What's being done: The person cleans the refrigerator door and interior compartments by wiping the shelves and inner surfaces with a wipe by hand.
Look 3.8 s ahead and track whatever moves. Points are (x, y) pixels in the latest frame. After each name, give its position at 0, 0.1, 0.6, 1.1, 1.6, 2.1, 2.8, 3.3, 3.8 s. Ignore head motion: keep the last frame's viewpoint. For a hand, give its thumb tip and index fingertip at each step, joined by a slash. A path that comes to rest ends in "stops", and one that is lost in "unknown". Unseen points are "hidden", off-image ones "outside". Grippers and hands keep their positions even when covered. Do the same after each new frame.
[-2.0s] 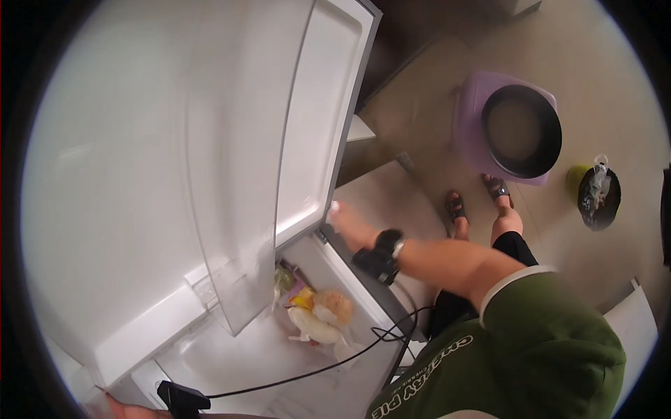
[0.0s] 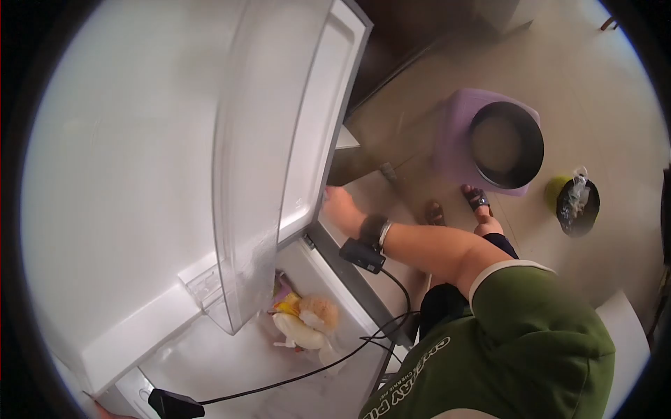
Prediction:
refrigerator door with clear shelves: hidden (178, 165) (172, 153) (162, 163) (156, 175) (127, 182) (115, 130) stops
crumpled white wipe: hidden (324, 204) (312, 231) (317, 236) (305, 262) (283, 310) (385, 290) (384, 259) (472, 84)

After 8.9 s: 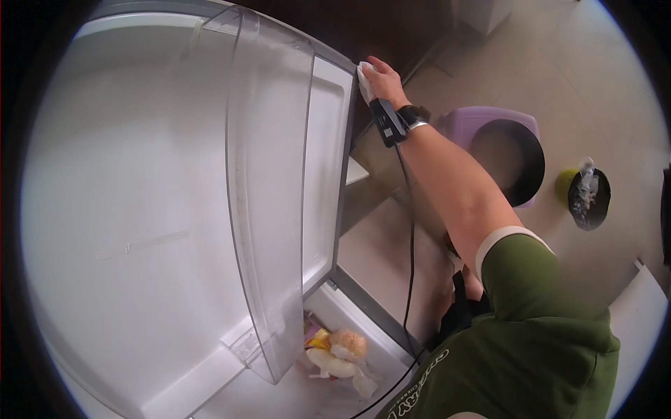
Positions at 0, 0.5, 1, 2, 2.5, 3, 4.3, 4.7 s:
refrigerator door with clear shelves: hidden hidden (181, 232) (179, 225) (182, 224) (184, 222) (230, 283) (230, 283)
crumpled white wipe: hidden hidden (340, 272) (392, 208) (366, 227) (339, 246) (343, 296) (368, 323)

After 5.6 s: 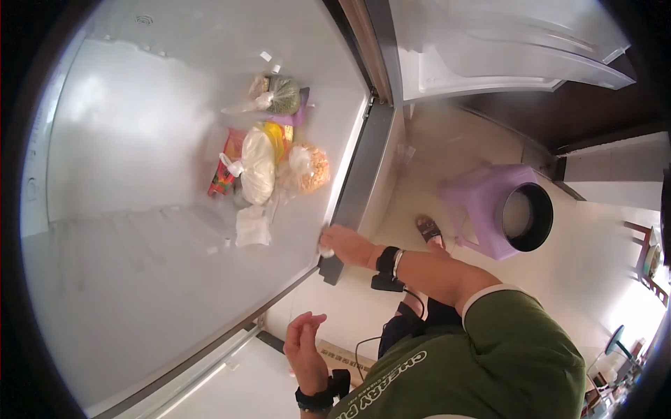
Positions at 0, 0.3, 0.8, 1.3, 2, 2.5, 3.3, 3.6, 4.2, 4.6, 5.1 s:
crumpled white wipe: (326, 249) (340, 225) (358, 251) (344, 242) (353, 115) (336, 242) (321, 263) (345, 185) (338, 252) (330, 277) (373, 115)
left hand: (307, 326)/(312, 316) (308, 315)/(311, 304) (348, 261)/(340, 243) (348, 255)/(340, 247) (336, 291)/(338, 283) (331, 300)/(333, 291) (335, 319)/(337, 309) (326, 327)/(328, 318) (312, 337)/(314, 328) (311, 338)/(313, 329) (321, 322)/(323, 314)
right hand: (330, 236)/(326, 234) (346, 223)/(336, 219) (359, 245)/(347, 240) (364, 245)/(352, 232) (361, 118)/(354, 111) (345, 240)/(333, 239) (329, 249)/(321, 247) (351, 189)/(348, 184) (341, 256)/(345, 252) (336, 283)/(335, 280) (381, 123)/(374, 113)

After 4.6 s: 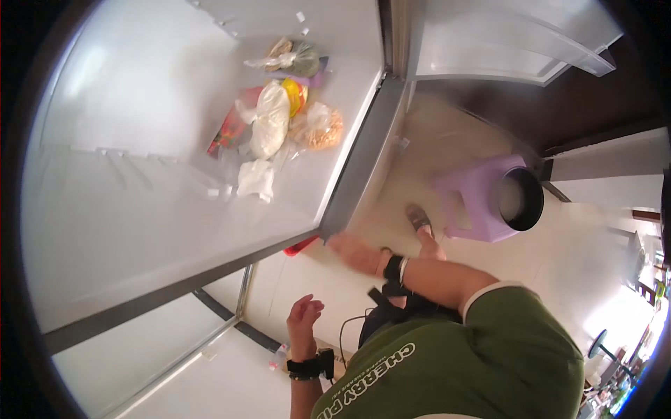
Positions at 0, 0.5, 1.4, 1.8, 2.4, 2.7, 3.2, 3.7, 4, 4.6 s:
crumpled white wipe: (331, 243) (390, 81) (355, 190) (395, 118) (395, 78) (398, 82) (367, 156) (345, 183) (333, 199) (495, 249)
left hand: (311, 305)/(312, 297) (325, 285)/(326, 278) (333, 274)/(334, 267) (340, 277)/(339, 269) (346, 271)/(345, 263) (347, 264)/(346, 258) (334, 286)/(333, 279) (310, 340)/(307, 331) (320, 345)/(318, 336) (349, 302)/(349, 292)
right hand: (337, 250)/(336, 246) (397, 89)/(392, 80) (362, 200)/(351, 197) (399, 118)/(392, 105) (400, 93)/(396, 81) (396, 94)/(395, 86) (369, 162)/(367, 158) (330, 257)/(323, 253) (334, 204)/(331, 199) (500, 249)/(495, 246)

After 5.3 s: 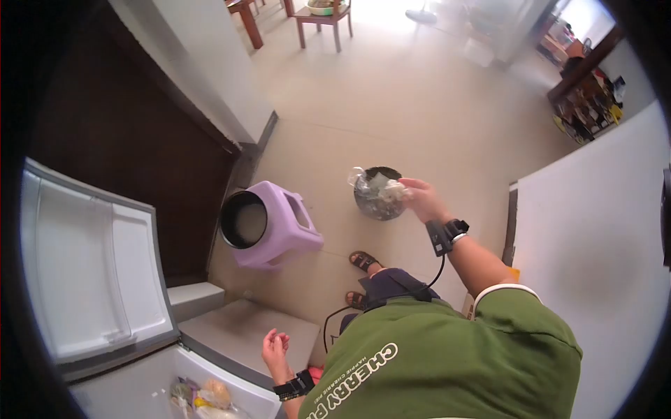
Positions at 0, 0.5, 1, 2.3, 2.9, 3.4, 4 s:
white wipe sheet: outside outside outside (170, 391) (171, 310) (170, 324) (136, 379)
white wipe sheet: hidden hidden hidden hidden hidden (150, 295) (47, 174)
left hand: (276, 337)/(275, 331) (260, 371)/(246, 376) (244, 416)/outside (165, 409)/(158, 405) (153, 326)/(152, 320) (144, 348)/(145, 340) (111, 403)/(108, 391)
right hand: (404, 189)/(397, 181) (385, 186)/(383, 186) (344, 180)/(343, 187) (166, 239)/(160, 238) (142, 304)/(145, 307) (149, 296)/(155, 301) (44, 170)/(46, 154)

